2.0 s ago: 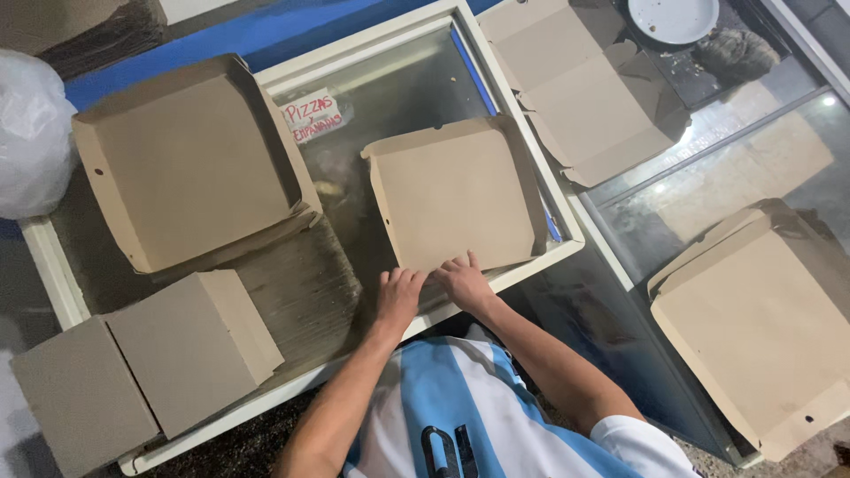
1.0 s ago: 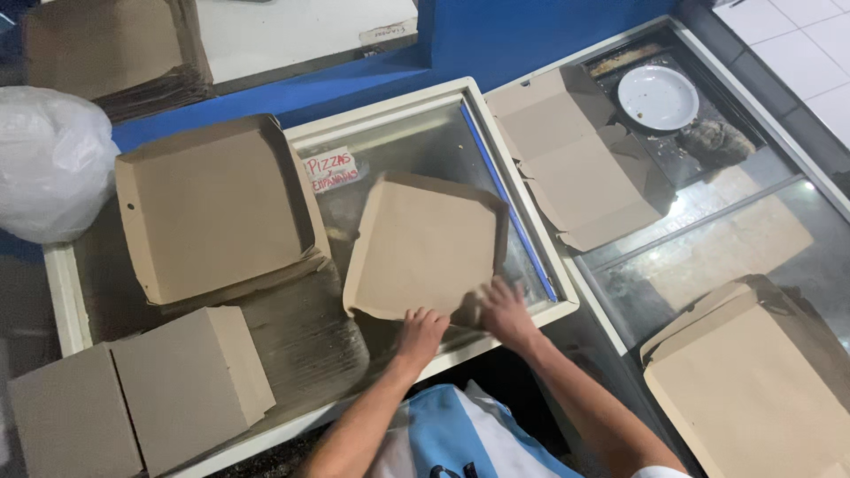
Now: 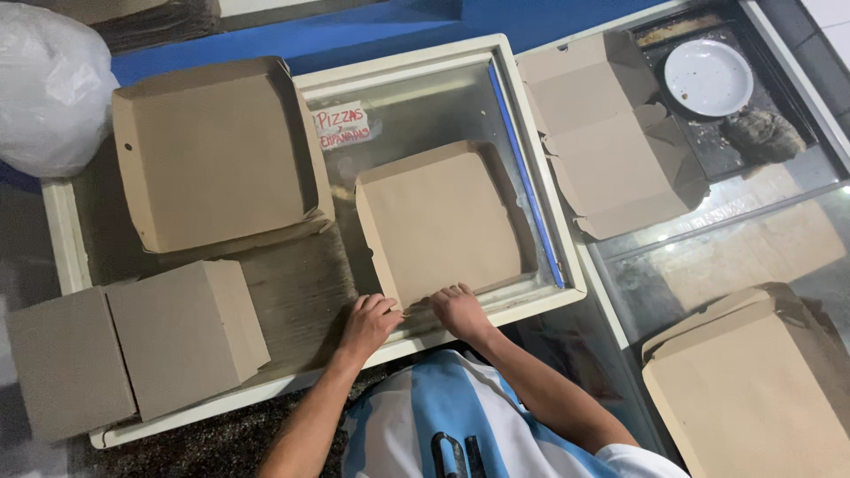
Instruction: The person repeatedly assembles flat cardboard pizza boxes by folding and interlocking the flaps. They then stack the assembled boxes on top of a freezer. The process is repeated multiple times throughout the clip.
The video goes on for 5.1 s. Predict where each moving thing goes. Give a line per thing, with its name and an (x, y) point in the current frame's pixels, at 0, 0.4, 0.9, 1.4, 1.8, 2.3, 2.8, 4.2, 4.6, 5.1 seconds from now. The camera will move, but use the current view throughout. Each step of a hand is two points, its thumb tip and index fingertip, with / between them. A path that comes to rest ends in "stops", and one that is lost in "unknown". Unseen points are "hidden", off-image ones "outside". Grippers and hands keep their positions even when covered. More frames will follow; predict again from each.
brown cardboard pizza box tray: (442, 226) (442, 225) (444, 224) (444, 222) (447, 221) (443, 227) (441, 218) (457, 220) (458, 218) (452, 223)
left hand: (403, 319)/(397, 317) (405, 313)/(401, 317) (405, 315)/(404, 319) (413, 309)/(407, 314) (416, 309)/(409, 310) (416, 309)/(420, 308) (435, 306)/(444, 294) (408, 294)/(399, 297) (403, 291)/(396, 281) (396, 259)/(382, 250)
right hand: (433, 307)/(436, 305) (433, 307)/(437, 305) (435, 306)/(438, 306) (434, 303)/(436, 303) (437, 306)/(439, 305) (466, 309)/(468, 303) (499, 301)/(495, 293) (429, 294)/(426, 294) (437, 296)/(435, 289) (526, 243)/(548, 223)

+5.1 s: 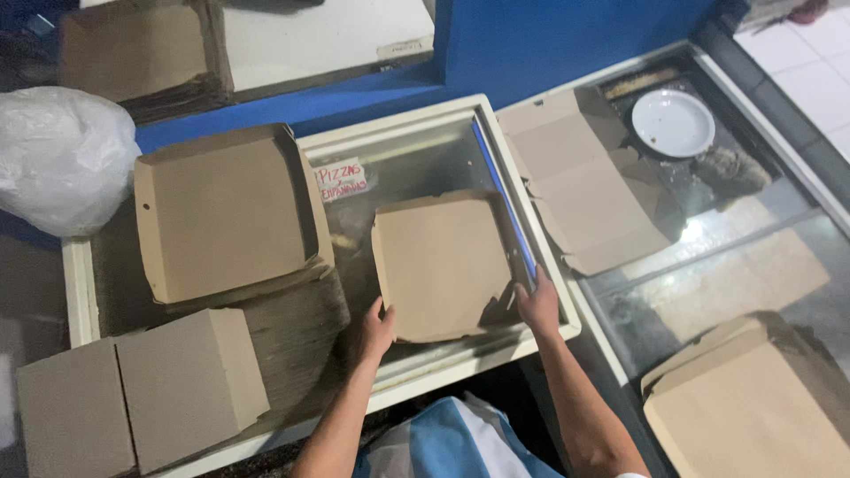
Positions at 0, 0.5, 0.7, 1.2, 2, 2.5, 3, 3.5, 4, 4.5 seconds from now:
brown cardboard pizza box tray: (445, 268) (460, 251) (469, 241) (408, 289) (203, 146) (222, 155) (213, 200) (206, 221) (189, 218) (199, 217)
left hand: (393, 304)/(380, 297) (386, 305)/(384, 292) (385, 293)/(375, 278) (286, 318)/(285, 284) (78, 140)/(93, 134) (103, 140)/(139, 161) (144, 200)/(142, 196) (137, 253)/(122, 238) (161, 322)/(131, 261) (169, 310)/(135, 263)
right hand: (517, 284)/(537, 264) (543, 274)/(536, 258) (538, 250)/(537, 234) (501, 220)/(484, 207) (284, 95)/(289, 93) (308, 95)/(310, 115) (283, 153)/(303, 156) (292, 217)/(316, 177) (291, 276)/(311, 212) (302, 278)/(314, 222)

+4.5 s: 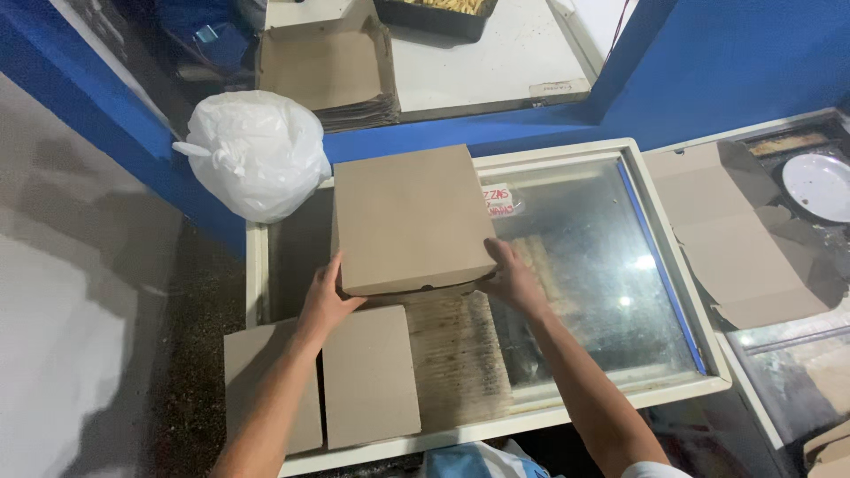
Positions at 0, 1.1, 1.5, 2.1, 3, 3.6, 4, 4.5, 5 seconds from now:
brown cardboard pizza box tray: (831, 454) (831, 454) (831, 454) (831, 454) (831, 454) (831, 454) (831, 454) (831, 454) outside
left hand: (365, 300)/(338, 252) (355, 309)/(340, 265) (359, 297)/(331, 262) (361, 298)/(330, 281) (349, 269)/(339, 263) (377, 272)/(354, 258) (548, 360)/(548, 352) outside outside/(803, 448)
right hand: (472, 288)/(489, 237) (470, 296)/(486, 255) (478, 276)/(493, 247) (477, 275)/(495, 245) (479, 269)/(488, 262) (542, 358)/(537, 358) outside outside outside

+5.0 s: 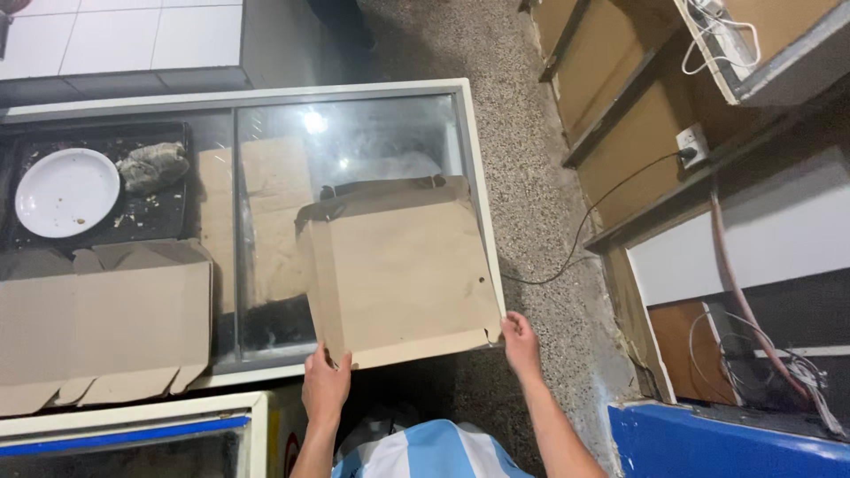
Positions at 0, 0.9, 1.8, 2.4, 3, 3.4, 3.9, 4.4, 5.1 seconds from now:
brown cardboard pizza box tray: (401, 276) (358, 278) outside outside outside outside outside outside outside
left hand: (348, 353)/(327, 344) (290, 393)/(289, 387) outside outside outside outside outside outside outside
right hand: (504, 321)/(504, 315) (469, 281)/(467, 283) (276, 477)/outside outside outside outside/(268, 474) (275, 471)/(277, 465) (261, 477)/(256, 474) outside

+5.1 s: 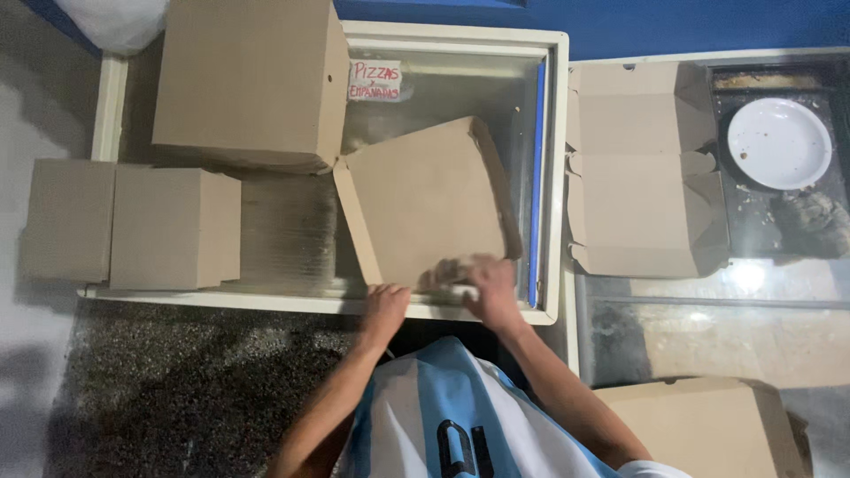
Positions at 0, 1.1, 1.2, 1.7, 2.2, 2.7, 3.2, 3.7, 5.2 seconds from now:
brown cardboard pizza box tray: (425, 208) (435, 202) (433, 202) (436, 201) (437, 201) (436, 202) (433, 208) (449, 215) (421, 198)
left hand: (410, 300)/(406, 301) (397, 283)/(392, 288) (398, 280)/(393, 286) (404, 277)/(395, 287) (410, 278)/(405, 285) (375, 258)/(382, 245) (431, 285)/(424, 286) (401, 300)/(405, 297) (451, 280)/(443, 287)
right hand: (462, 292)/(463, 271) (411, 311)/(417, 305) (412, 308)/(415, 302) (414, 303)/(417, 302) (410, 292)/(415, 297) (430, 300)/(434, 297) (446, 292)/(441, 278) (482, 284)/(480, 280) (464, 295)/(467, 291)

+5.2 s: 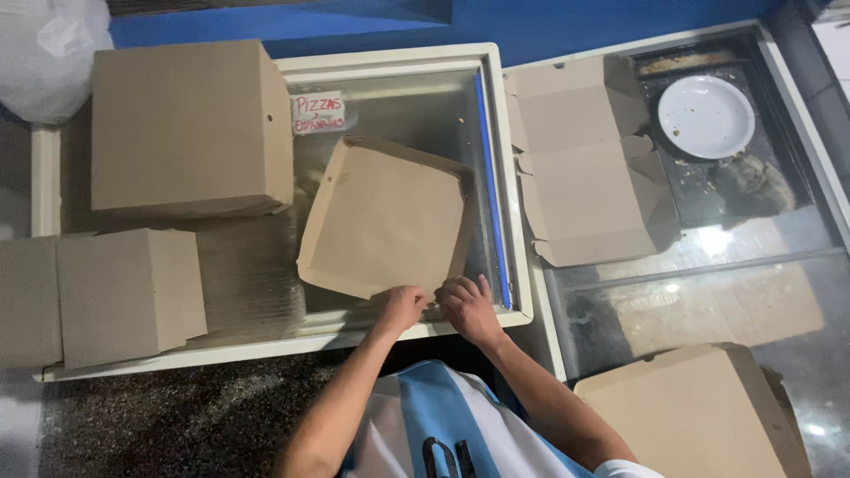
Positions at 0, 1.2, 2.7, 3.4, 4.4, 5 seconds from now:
brown cardboard pizza box tray: (385, 220) (386, 221) (403, 221) stops
left hand: (428, 297)/(421, 305) (427, 294)/(424, 288) (394, 311)/(387, 312) (397, 302)/(392, 308) (409, 303)/(402, 310) (413, 303)/(409, 309)
right hand: (442, 309)/(444, 305) (435, 305)/(438, 303) (414, 324)/(415, 317) (424, 328)/(427, 318) (422, 322)/(429, 317) (420, 311)/(428, 307)

